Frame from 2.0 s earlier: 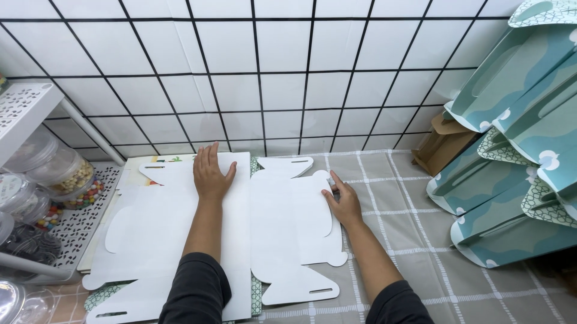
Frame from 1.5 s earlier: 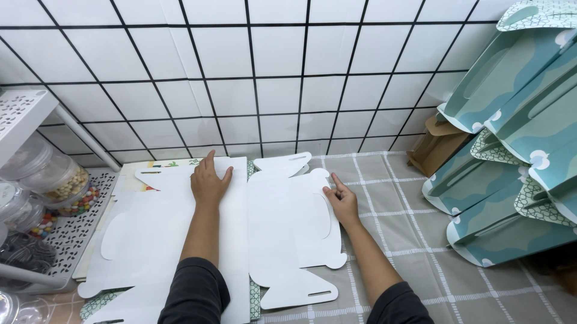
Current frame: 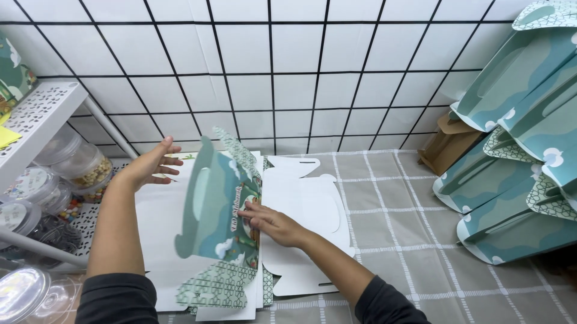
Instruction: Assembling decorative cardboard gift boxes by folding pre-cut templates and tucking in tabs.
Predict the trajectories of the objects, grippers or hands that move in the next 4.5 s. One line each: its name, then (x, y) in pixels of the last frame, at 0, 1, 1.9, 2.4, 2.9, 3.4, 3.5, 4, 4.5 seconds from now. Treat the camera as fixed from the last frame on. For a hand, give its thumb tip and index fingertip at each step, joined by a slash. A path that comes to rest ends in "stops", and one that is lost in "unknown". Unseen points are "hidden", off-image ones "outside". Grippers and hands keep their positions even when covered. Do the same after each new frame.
teal and white cardboard gift box template: (225, 221) (222, 221) (371, 220) (375, 217) (375, 217) (378, 220) (384, 218) (391, 210) (385, 212)
teal and white cardboard gift box template: (293, 216) (293, 216) (293, 216) (293, 216) (293, 216) (240, 222) (240, 221) (247, 216) (246, 215)
left hand: (170, 133)/(177, 150) (189, 178)/(189, 168) (219, 184)/(213, 174) (282, 172)/(276, 164) (279, 168)/(275, 165) (280, 170)/(278, 169) (279, 169)/(278, 170) (268, 161)/(268, 159) (267, 157)/(260, 149)
right hand: (251, 216)/(238, 210) (261, 206)/(267, 189) (396, 183)/(398, 169) (313, 183)/(318, 174) (310, 179)/(312, 175) (321, 166)/(322, 169) (339, 154)/(337, 159) (355, 153)/(354, 143) (318, 188)/(316, 175)

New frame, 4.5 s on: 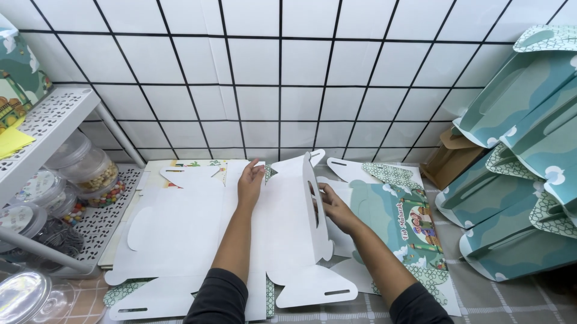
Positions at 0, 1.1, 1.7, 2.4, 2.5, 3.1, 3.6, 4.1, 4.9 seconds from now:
teal and white cardboard gift box template: (389, 227) (389, 227) (380, 228) (295, 236) (284, 237) (269, 231) (268, 232) (301, 234) (301, 233)
teal and white cardboard gift box template: (245, 232) (208, 238) (203, 239) (169, 237) stops
left hand: (264, 169)/(257, 160) (180, 194)/(163, 181) (247, 188)/(231, 175) (217, 169)/(226, 172) (212, 164)/(225, 170) (234, 175)/(221, 169) (239, 188)/(225, 172) (227, 190)/(220, 170) (284, 188)/(272, 172)
right hand: (314, 200)/(313, 187) (234, 260)/(233, 232) (316, 218)/(320, 199) (261, 216)/(252, 189) (245, 219)/(237, 191) (218, 229)/(225, 208) (267, 192)/(276, 180) (359, 121)/(346, 143) (307, 185)/(320, 177)

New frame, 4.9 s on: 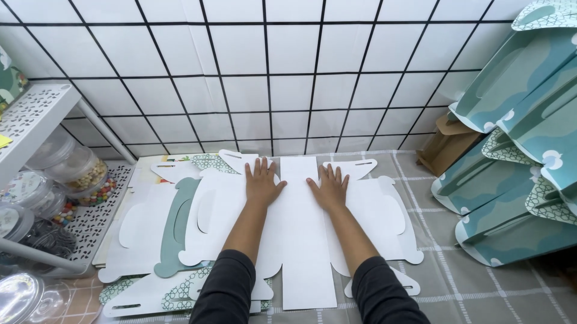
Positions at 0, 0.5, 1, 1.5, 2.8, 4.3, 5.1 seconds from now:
left hand: (285, 180)/(273, 165) (287, 182)/(278, 173) (264, 166)/(263, 161) (266, 172)/(259, 160) (274, 163)/(266, 165) (282, 177)/(273, 172) (281, 185)/(282, 178)
right hand: (308, 177)/(322, 168) (316, 173)/(320, 169) (323, 169)/(317, 175) (323, 169)/(317, 177) (314, 175)/(324, 173) (328, 172)/(334, 174) (317, 182)/(322, 177)

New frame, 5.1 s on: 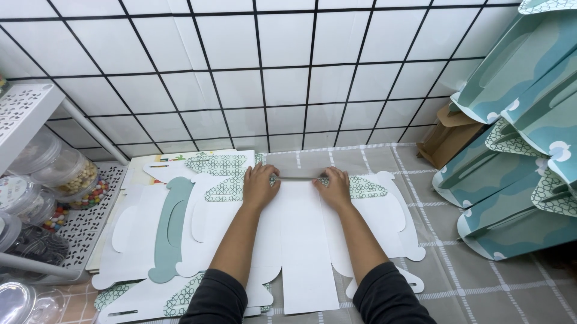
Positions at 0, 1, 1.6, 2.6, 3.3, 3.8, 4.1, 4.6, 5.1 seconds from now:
teal and white cardboard gift box template: (303, 225) (303, 228) (316, 214) (308, 193) stops
left hand: (277, 183)/(278, 177) (284, 181)/(275, 172) (294, 172)/(283, 159) (276, 197)/(255, 158) (285, 194)/(273, 179) (283, 182)/(270, 159) (280, 170)/(265, 150) (287, 194)/(271, 173) (295, 255)/(287, 201)
right hand: (314, 179)/(320, 174) (320, 172)/(325, 160) (283, 227)/(299, 197) (278, 203)/(295, 180) (290, 191)/(292, 185) (292, 187)/(292, 189) (293, 186)/(292, 189) stops

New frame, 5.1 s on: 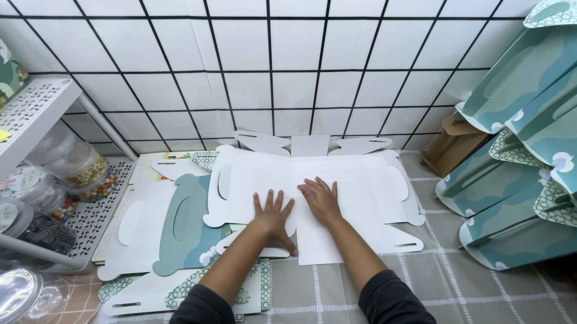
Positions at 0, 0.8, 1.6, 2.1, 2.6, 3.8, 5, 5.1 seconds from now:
left hand: (299, 254)/(293, 201) (318, 262)/(332, 223) (306, 206)/(310, 196) (298, 210)/(296, 193) (286, 260)/(294, 212) (302, 202)/(306, 193) stops
right hand: (302, 184)/(299, 188) (351, 169)/(329, 170) (341, 169)/(324, 171) (320, 201)/(309, 192) (324, 202)/(310, 192) (325, 188)/(317, 178) (342, 177)/(339, 172) (343, 180)/(340, 175)

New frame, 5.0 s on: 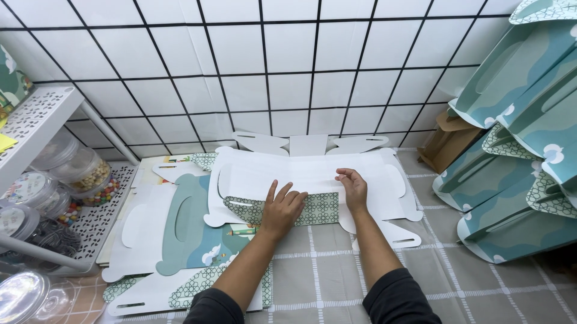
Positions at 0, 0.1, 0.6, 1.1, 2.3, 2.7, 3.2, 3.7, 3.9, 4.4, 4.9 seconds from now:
left hand: (302, 202)/(305, 193) (302, 202)/(305, 193) (301, 203)/(304, 194) (300, 203)/(303, 194) (302, 203)/(301, 194) (305, 201)/(297, 193) (310, 236)/(294, 224) (313, 236)/(301, 229) (312, 239)/(301, 226) (311, 244)/(303, 223) (239, 197)/(217, 178)
right hand: (341, 175)/(338, 170) (342, 177)/(339, 173) (347, 223)/(351, 212) (339, 248)/(345, 215) (364, 212)/(384, 189) (423, 195)/(418, 188) (420, 193)/(419, 198) (432, 194)/(412, 192) (422, 195)/(408, 191) (376, 206)/(373, 198) (385, 204)/(392, 190)

